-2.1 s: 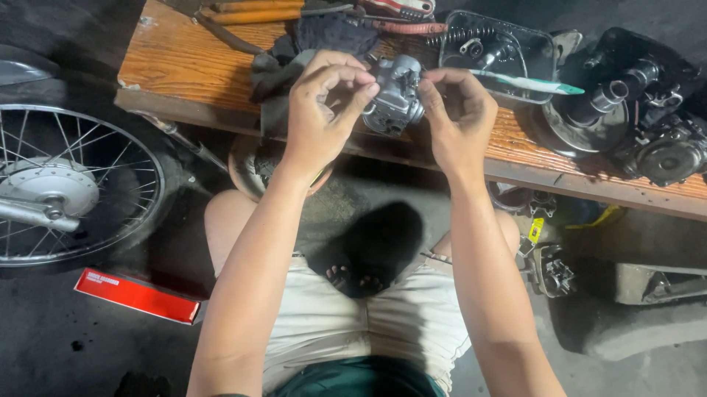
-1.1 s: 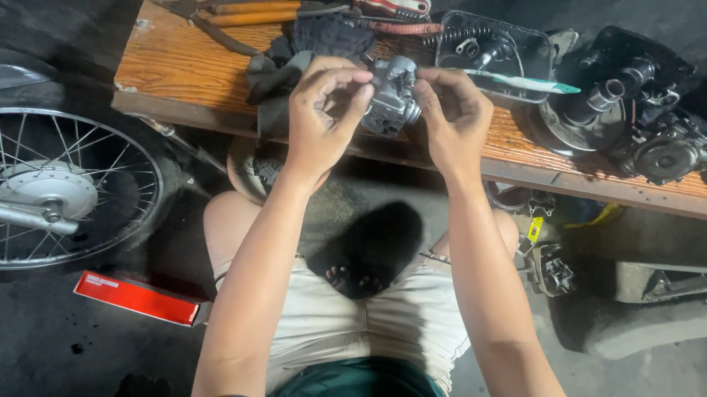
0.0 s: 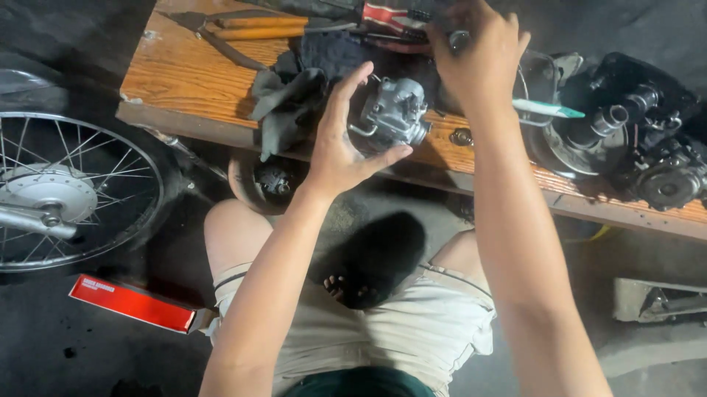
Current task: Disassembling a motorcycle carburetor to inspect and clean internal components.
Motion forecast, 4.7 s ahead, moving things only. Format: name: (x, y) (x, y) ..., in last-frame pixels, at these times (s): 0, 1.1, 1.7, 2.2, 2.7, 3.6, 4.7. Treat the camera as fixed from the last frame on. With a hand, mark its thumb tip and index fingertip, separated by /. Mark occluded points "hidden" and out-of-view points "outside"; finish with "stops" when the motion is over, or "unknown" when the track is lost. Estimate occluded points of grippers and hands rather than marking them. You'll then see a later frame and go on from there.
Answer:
silver metal carburetor: (392, 112) (393, 110) (397, 117) (400, 127) (404, 131) (402, 125) (391, 118)
screwdriver with stars-and-stripes handle: (393, 20) (544, 47) (540, 155) (526, 174) (529, 184) (515, 174) (490, 173)
left hand: (406, 150)/(364, 73) (401, 137)/(384, 65) (410, 154)/(403, 89) (408, 162)/(407, 101) (409, 164)/(413, 107) (413, 150)/(407, 105) (411, 136)/(395, 108)
right hand: (436, 26)/(451, 19) (612, 28)/(611, 11) (594, 169)/(602, 158) (572, 195)/(579, 182) (564, 207)/(577, 187) (552, 186)/(560, 167) (500, 194)/(522, 167)

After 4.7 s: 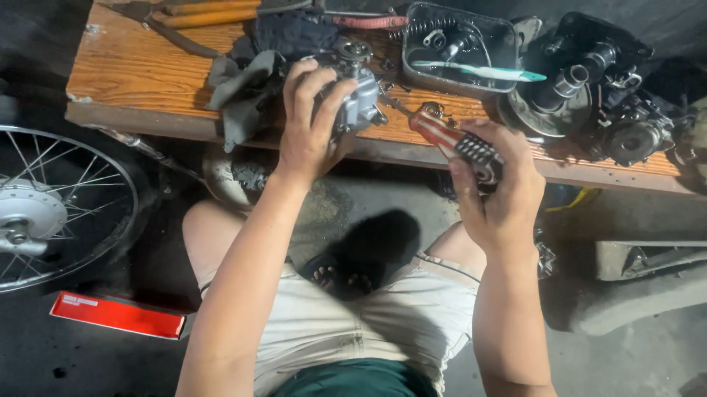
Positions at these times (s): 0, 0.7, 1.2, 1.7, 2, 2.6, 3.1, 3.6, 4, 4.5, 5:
silver metal carburetor: (351, 95) (353, 96) (351, 95) (351, 96) (351, 95) (353, 96) (356, 94) (355, 96) (353, 95) (364, 91) (368, 94)
screwdriver with stars-and-stripes handle: (447, 138) (452, 145) (453, 142) (451, 149) (453, 142) (453, 143) (444, 170) (434, 170) (431, 172) (447, 161) (456, 160)
left hand: (375, 113)/(353, 83) (375, 119)/(354, 87) (358, 111)/(353, 88) (357, 114)/(353, 88) (357, 113)/(353, 87) (370, 114)/(353, 86) (374, 141)/(361, 76) (367, 140)/(360, 79) (368, 143)/(359, 79) (373, 123)/(374, 76) (381, 125)/(389, 82)
right hand: (460, 159)/(478, 129) (477, 159)/(494, 125) (473, 169)/(498, 148) (491, 153)/(483, 173) (488, 152)/(485, 152) (481, 152)/(476, 148) (473, 177)/(465, 172) (462, 177)/(455, 172) (452, 189)/(457, 172) (474, 172)/(485, 164) (489, 161)/(494, 147)

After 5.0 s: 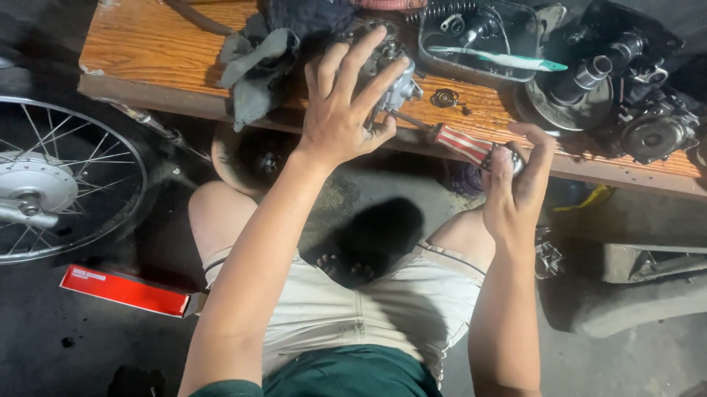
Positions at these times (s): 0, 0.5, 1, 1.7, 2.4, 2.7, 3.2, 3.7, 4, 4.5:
left hand: (393, 109)/(404, 63) (393, 112)/(389, 59) (393, 114)/(364, 51) (393, 119)/(364, 58) (391, 117)/(371, 60) (392, 119)/(369, 61) stops
right hand: (503, 148)/(509, 135) (492, 166)/(519, 119) (498, 158)/(497, 138) (488, 177)/(503, 134) (497, 156)/(516, 143) (505, 151)/(498, 164) (495, 160)/(502, 142) (499, 153)/(506, 142) (507, 150)/(494, 168) (490, 158)/(492, 153)

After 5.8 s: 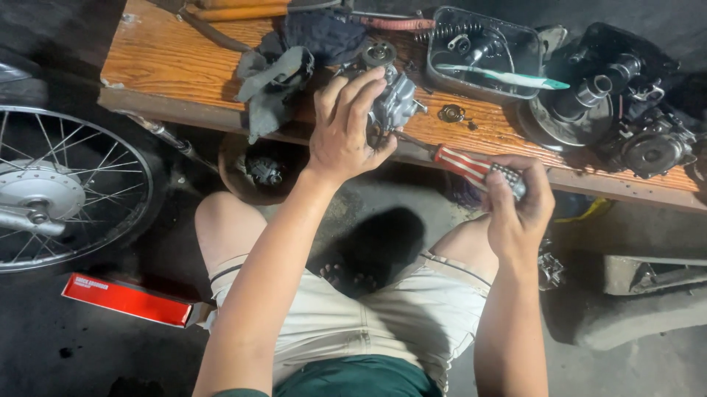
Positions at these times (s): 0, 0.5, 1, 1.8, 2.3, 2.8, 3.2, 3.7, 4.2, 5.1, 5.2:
silver metal carburetor: (383, 97) (378, 94) (380, 94) (378, 96) (381, 98) (353, 73) (345, 64) (358, 62) (365, 67) (365, 75) (365, 75)
screwdriver with stars-and-stripes handle: (470, 168) (450, 4) outside outside stops
left hand: (398, 130)/(379, 87) (403, 126)/(382, 96) (400, 122)/(380, 96) (401, 126)/(387, 93) (405, 123)/(383, 71) (383, 92)/(345, 48) (370, 81)/(327, 49) (381, 77)/(343, 46) (382, 70)/(342, 50) (339, 73)/(316, 42) (308, 69)/(274, 31)
right hand: (499, 171)/(497, 169) (467, 17)/outside outside (494, 91)/(481, 92) (514, 115)/(488, 131) (502, 120)/(484, 143) (502, 121)/(481, 143) (486, 123)/(470, 143) (482, 124)/(470, 145) (510, 124)/(484, 145) (511, 124)/(484, 145)

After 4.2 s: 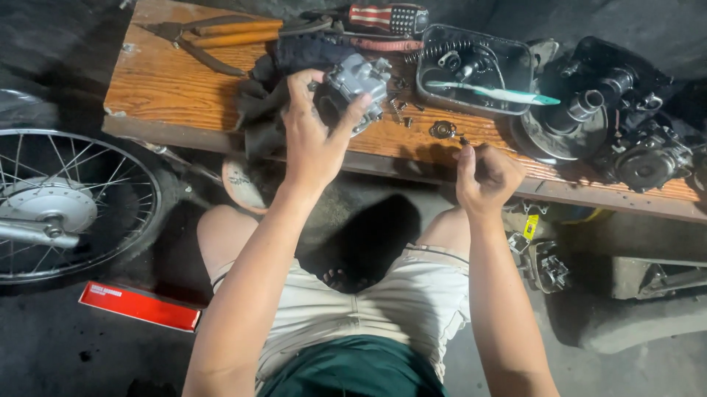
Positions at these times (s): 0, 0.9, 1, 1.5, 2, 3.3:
left hand: (364, 101)/(326, 81) (321, 107)/(298, 78) (293, 101)/(259, 66) (285, 112)/(280, 99) (290, 114)/(279, 90) (292, 116)/(274, 85)
right hand: (468, 146)/(459, 164) (495, 145)/(471, 165) (496, 146)/(471, 164) (492, 144)/(470, 161) (487, 138)/(464, 160) (511, 100)/(518, 87)

